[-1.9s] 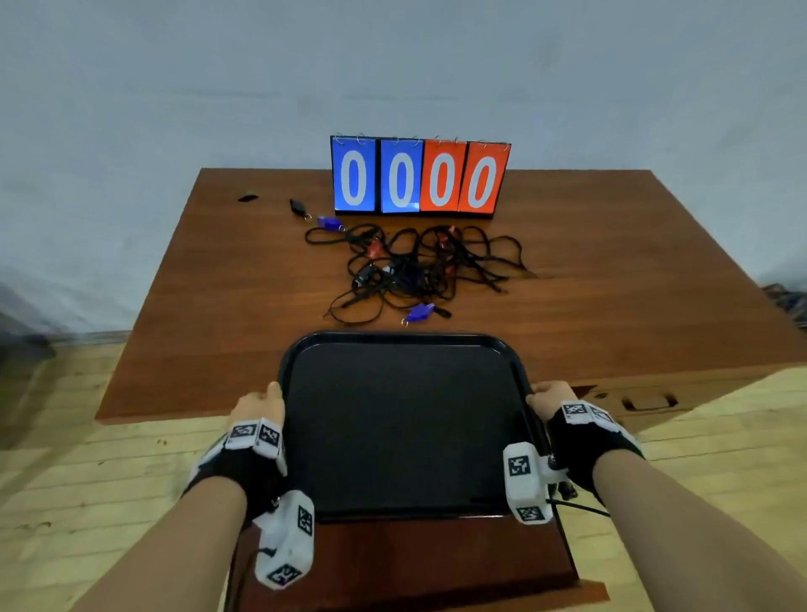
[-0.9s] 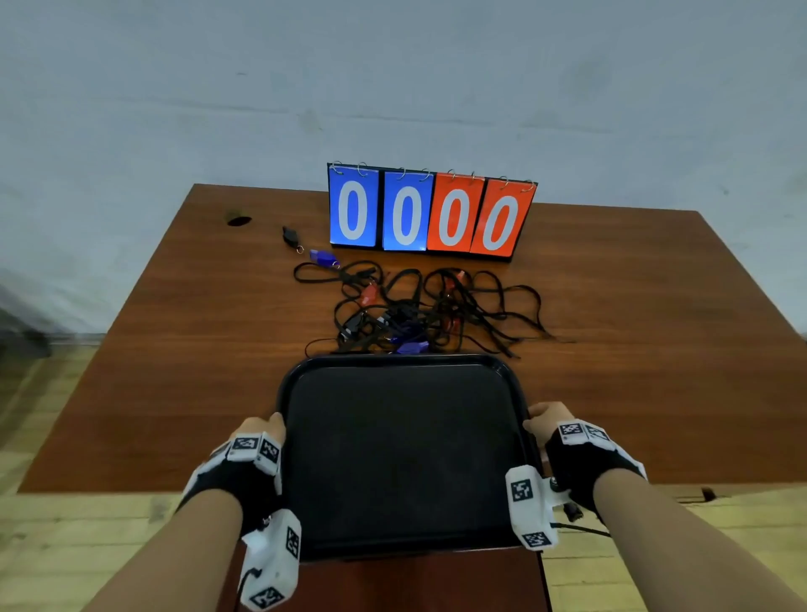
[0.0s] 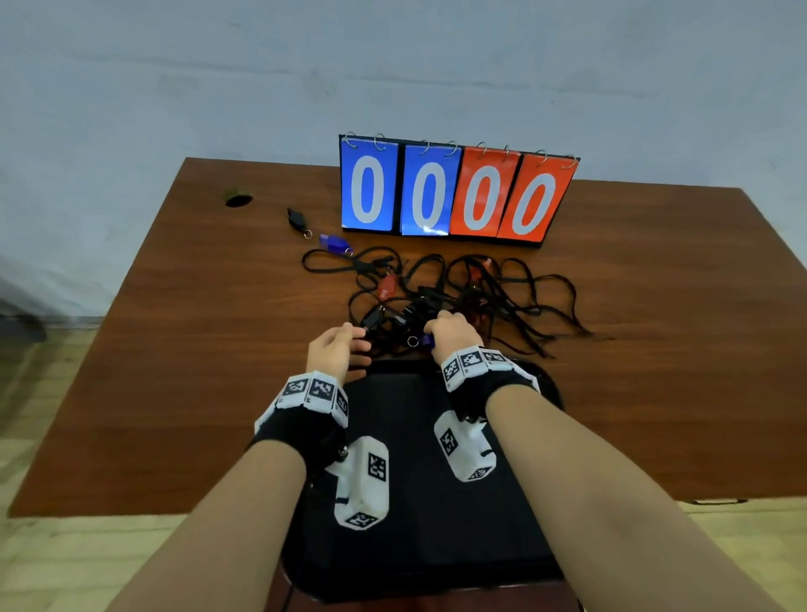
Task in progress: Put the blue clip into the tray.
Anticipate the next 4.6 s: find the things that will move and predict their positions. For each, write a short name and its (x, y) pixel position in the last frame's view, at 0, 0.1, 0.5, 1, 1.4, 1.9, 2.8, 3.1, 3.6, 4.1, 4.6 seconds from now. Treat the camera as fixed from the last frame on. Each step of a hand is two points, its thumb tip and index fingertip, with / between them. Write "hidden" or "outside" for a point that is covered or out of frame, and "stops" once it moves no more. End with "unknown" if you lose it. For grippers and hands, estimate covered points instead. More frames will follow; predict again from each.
blue whistle clip: (427, 341) (429, 339) (381, 334) (287, 294) (248, 268) (299, 276) (340, 300) (342, 311) (350, 323) (375, 325) (390, 324)
blue whistle clip: (335, 244) (335, 244) (335, 244) (335, 244) (334, 242) (326, 249) (349, 291) (351, 301) (359, 315) (384, 317) (400, 317)
blue whistle clip: (429, 327) (429, 327) (429, 327) (429, 327) (429, 327) (429, 327) (429, 327) (429, 327) (436, 330) (448, 318) (461, 281)
left hand: (345, 321)/(367, 334) (348, 327)/(366, 337) (397, 317)/(408, 320) (288, 255)/(298, 274) (256, 247)/(258, 261) (310, 261)/(314, 257) (355, 289)/(358, 293) (358, 299)/(359, 302) (366, 313)/(367, 316) (390, 315)/(391, 316) (407, 320)/(411, 318)
right hand: (441, 344)/(426, 328) (436, 345)/(425, 329) (387, 353)/(375, 326) (347, 252)/(348, 245) (335, 243)/(344, 226) (323, 256)/(325, 241) (454, 325)/(442, 325) (452, 322)/(437, 314) (431, 336)/(432, 318) (442, 323)/(454, 306) (461, 280)/(459, 280)

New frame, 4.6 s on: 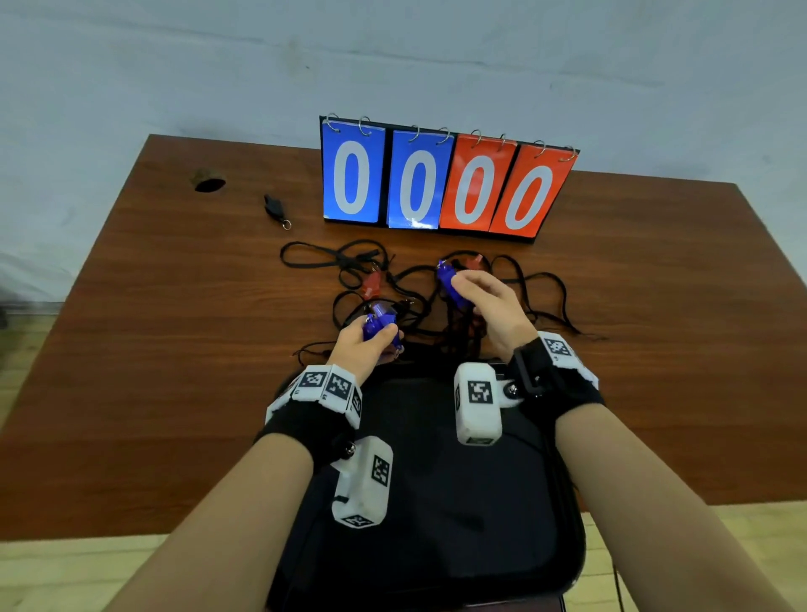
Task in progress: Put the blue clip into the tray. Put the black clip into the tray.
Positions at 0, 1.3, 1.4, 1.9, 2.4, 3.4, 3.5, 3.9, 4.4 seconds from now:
blue whistle clip: (375, 327) (299, 547) (300, 545) (302, 583) (306, 561) stops
blue whistle clip: (385, 321) (320, 545) (323, 545) (328, 548) stops
blue whistle clip: (451, 283) (344, 522) (350, 521) (355, 552) stops
black whistle clip with grey tip: (392, 314) (392, 314) (392, 314) (392, 314) (392, 314) (402, 308) (407, 311) (378, 299) (302, 339)
left hand: (393, 322)/(397, 321) (329, 506)/(315, 532) (331, 512)/(321, 509) (316, 533)/(306, 503) (322, 411)/(333, 415) (329, 322)/(345, 326) (335, 324)/(351, 329) (366, 306)/(367, 294) (293, 303)/(314, 319)
right hand: (451, 280)/(449, 281) (344, 524)/(344, 505) (346, 519)/(351, 504) (356, 536)/(362, 508) (402, 425)/(399, 432) (411, 300)/(391, 297) (416, 307)/(400, 306) (367, 309)/(373, 287) (376, 316)/(346, 301)

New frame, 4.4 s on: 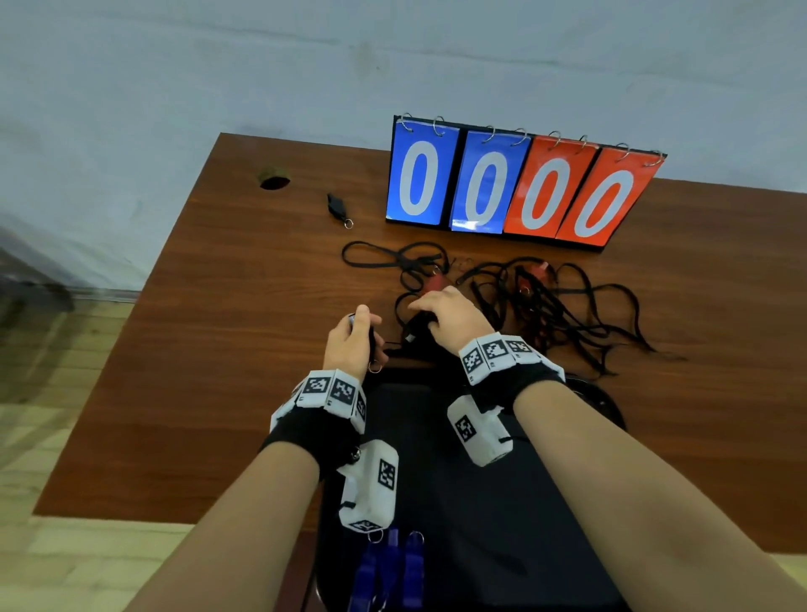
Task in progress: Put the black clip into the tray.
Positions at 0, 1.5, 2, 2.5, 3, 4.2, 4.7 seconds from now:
black whistle clip with grey tip: (369, 341) (375, 312) (276, 283) (234, 240) (251, 255) (484, 520) (476, 547)
black whistle clip with grey tip: (416, 331) (387, 304) (287, 273) (244, 229) (261, 245) (499, 518) (489, 545)
black whistle clip: (337, 207) (337, 207) (337, 207) (336, 205) (335, 220) (525, 528) (515, 561)
left hand: (362, 303)/(382, 320) (404, 305)/(407, 315) (306, 271)/(308, 284) (260, 225)/(262, 240) (278, 244)/(277, 253) (509, 517)/(501, 530) (496, 551)/(470, 524)
right hand: (438, 321)/(407, 304) (424, 322)/(423, 314) (365, 258)/(362, 256) (334, 233)/(328, 220) (337, 232)/(331, 230) (509, 535)/(500, 508) (495, 564)/(491, 536)

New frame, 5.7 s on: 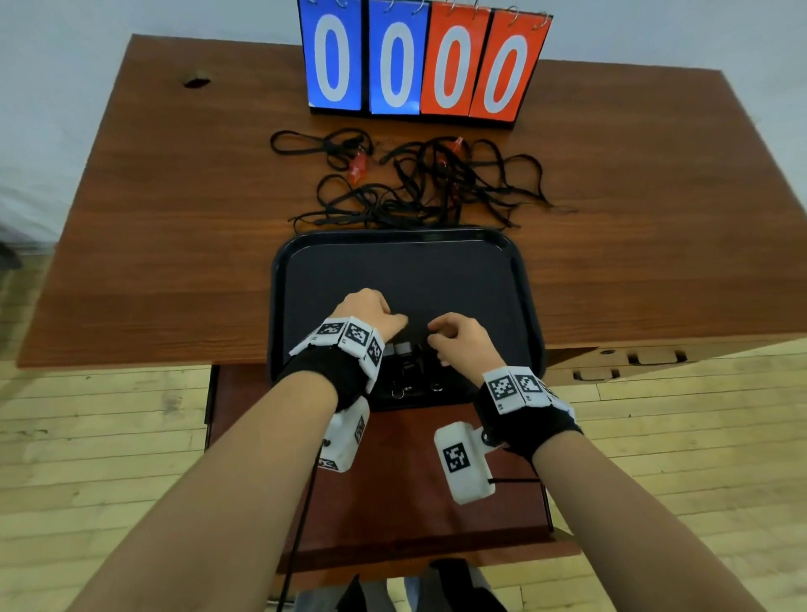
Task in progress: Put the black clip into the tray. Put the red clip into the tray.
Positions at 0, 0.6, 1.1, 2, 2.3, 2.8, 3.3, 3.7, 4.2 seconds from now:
red whistle clip: (358, 167) (358, 167) (356, 168) (394, 167) (413, 179) (433, 180) (451, 182) (426, 153) (395, 150)
red whistle clip: hidden hidden hidden hidden hidden (465, 185) (472, 163) (449, 149) (415, 160)
left hand: (403, 315)/(389, 314) (363, 195)/(371, 196) (311, 166)/(325, 167) (398, 177)/(399, 170) (436, 177)/(423, 181) (449, 191)/(445, 183) (461, 195)/(459, 185) (450, 158)/(437, 145) (411, 152)/(407, 146)
right hand: (430, 336)/(423, 326) (422, 186)/(418, 182) (350, 160)/(371, 149) (467, 189)/(448, 186) (470, 190)/(459, 179) (471, 190)/(453, 181) (474, 161)/(477, 163) (460, 149)/(457, 150) (468, 151)/(448, 134)

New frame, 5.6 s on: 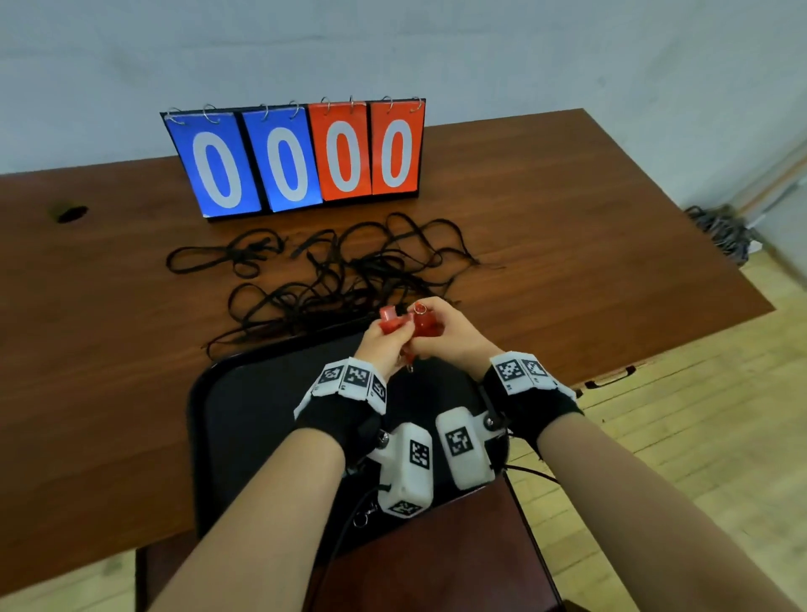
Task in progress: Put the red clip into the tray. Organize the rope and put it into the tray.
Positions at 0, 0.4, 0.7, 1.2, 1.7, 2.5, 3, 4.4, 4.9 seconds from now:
red whistle clip: (391, 318) (418, 383) (433, 415) (448, 461) (446, 456) (436, 458) stops
red whistle clip: (407, 343) (456, 398) (457, 423) (453, 440) (455, 444) (451, 450) stops
red whistle clip: (425, 322) (464, 381) (466, 413) (465, 432) (471, 435) (466, 442) stops
black lanyard rope: (267, 313) (267, 313) (267, 313) (267, 313) (267, 313) (267, 313) (267, 313) (250, 323) (215, 263)
left hand: (409, 321)/(404, 319) (439, 391)/(411, 380) (447, 416)/(431, 422) (439, 433)/(428, 450) (440, 427)/(429, 401) (388, 342)/(392, 339) (211, 294)/(235, 298) (219, 326)/(224, 326) (188, 241)/(179, 240)
right hand: (406, 347)/(407, 313) (442, 408)/(443, 373) (445, 444)/(446, 408) (460, 419)/(453, 406) (460, 415)/(456, 399) (438, 361)/(431, 358) (346, 294)/(340, 288) (278, 278)/(266, 278) (205, 245)/(190, 249)

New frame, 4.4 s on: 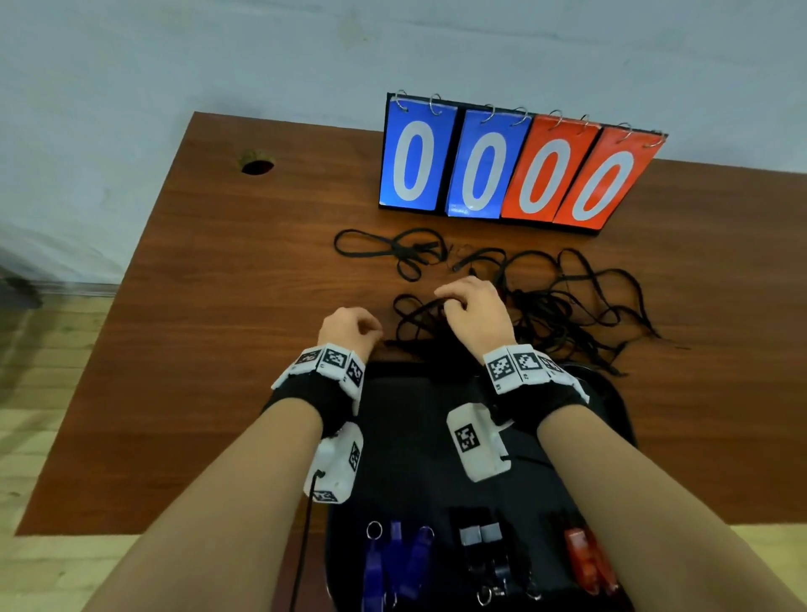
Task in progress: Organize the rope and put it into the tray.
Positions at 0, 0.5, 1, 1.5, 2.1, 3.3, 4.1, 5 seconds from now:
black lanyard rope: (403, 331) (412, 272) (425, 306) (421, 305) (408, 225) (472, 276) (439, 284) (497, 294)
tangled black ropes: (552, 305) (552, 305) (552, 305) (543, 305) (531, 310) (558, 325) (610, 342) (610, 342)
left hand: (375, 325)/(376, 325) (401, 247)/(378, 236) (403, 227)/(420, 253) (409, 243)/(425, 269) (379, 194)/(371, 227) (510, 264)/(497, 290) (455, 215)/(444, 249) (508, 273)/(519, 293)
right hand: (452, 297)/(434, 291) (414, 255)/(394, 252) (520, 282)/(517, 242) (475, 286)/(472, 309) (517, 285)/(509, 305) (482, 287)/(466, 296) (575, 272)/(585, 243) (550, 389)/(544, 381)

